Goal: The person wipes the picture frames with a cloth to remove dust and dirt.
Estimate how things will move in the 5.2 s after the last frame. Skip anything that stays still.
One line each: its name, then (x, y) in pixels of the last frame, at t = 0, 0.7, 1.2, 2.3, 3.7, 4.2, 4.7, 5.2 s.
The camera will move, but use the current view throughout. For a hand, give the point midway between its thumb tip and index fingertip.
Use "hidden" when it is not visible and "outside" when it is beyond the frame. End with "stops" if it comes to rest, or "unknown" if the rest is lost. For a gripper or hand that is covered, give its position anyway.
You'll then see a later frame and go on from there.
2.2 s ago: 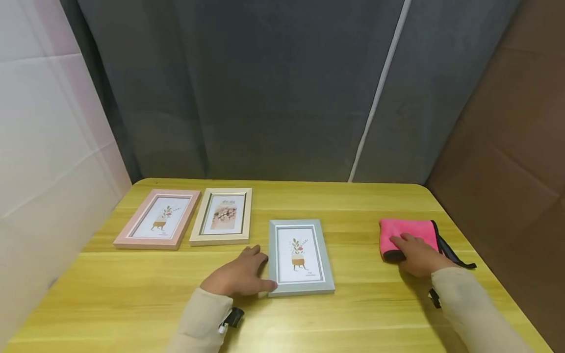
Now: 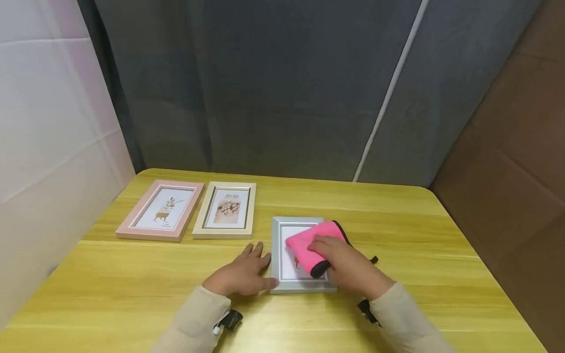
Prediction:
pink cloth with black trim: (317, 245) (316, 235) (321, 251) (317, 243) (317, 269) (315, 231) (322, 216) (332, 227)
light blue picture frame: (301, 254) (301, 254) (301, 253) (301, 254) (302, 253) (302, 253) (302, 256) (309, 263)
right hand: (303, 256) (296, 249) (308, 261) (302, 252) (301, 279) (299, 243) (315, 216) (309, 232)

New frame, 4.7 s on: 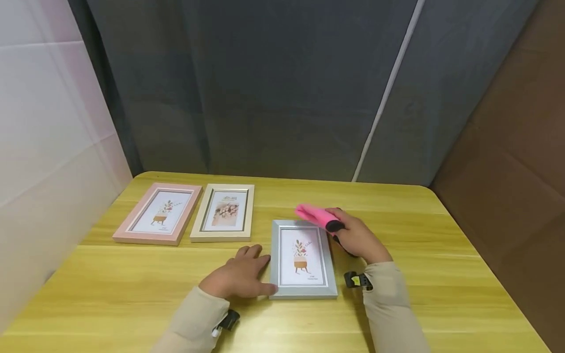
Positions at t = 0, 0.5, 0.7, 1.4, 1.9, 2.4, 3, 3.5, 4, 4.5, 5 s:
pink cloth with black trim: (320, 218) (331, 229) (315, 229) (340, 228) (307, 232) (335, 227) (306, 235) (339, 228) (304, 236) (332, 229) (311, 233)
right hand: (313, 217) (308, 233) (291, 240) (319, 235) (286, 245) (315, 234) (285, 245) (315, 234) (282, 249) (310, 236) (288, 247)

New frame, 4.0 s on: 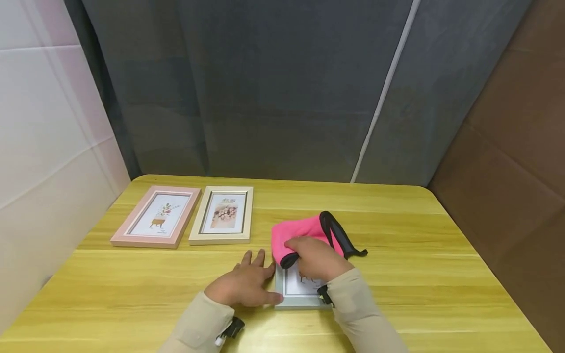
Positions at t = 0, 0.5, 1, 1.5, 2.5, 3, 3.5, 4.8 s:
pink cloth with black trim: (303, 237) (331, 230) (310, 235) (316, 228) (301, 238) (296, 278) (294, 237) (293, 236)
right hand: (281, 251) (309, 238) (286, 249) (298, 239) (281, 246) (272, 294) (268, 251) (271, 250)

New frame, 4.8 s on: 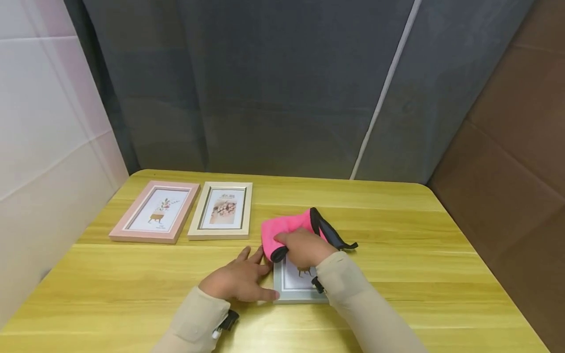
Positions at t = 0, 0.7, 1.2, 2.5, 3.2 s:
pink cloth with black trim: (292, 232) (297, 273) (294, 236) (294, 234) (297, 280)
left hand: (265, 279) (262, 280) (265, 280) (266, 279) (253, 243)
right hand: (270, 246) (277, 291) (275, 253) (273, 247) (279, 298)

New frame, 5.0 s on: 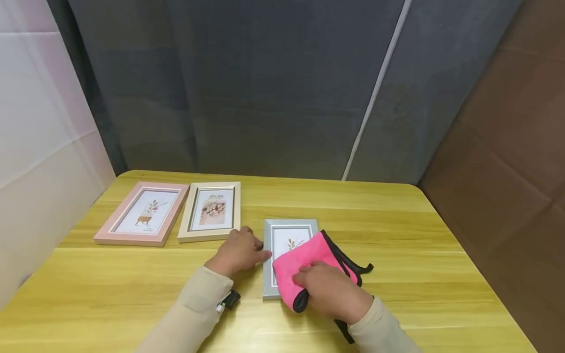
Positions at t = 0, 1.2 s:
pink cloth with black trim: (310, 268) (286, 278)
right hand: (287, 287) (267, 294)

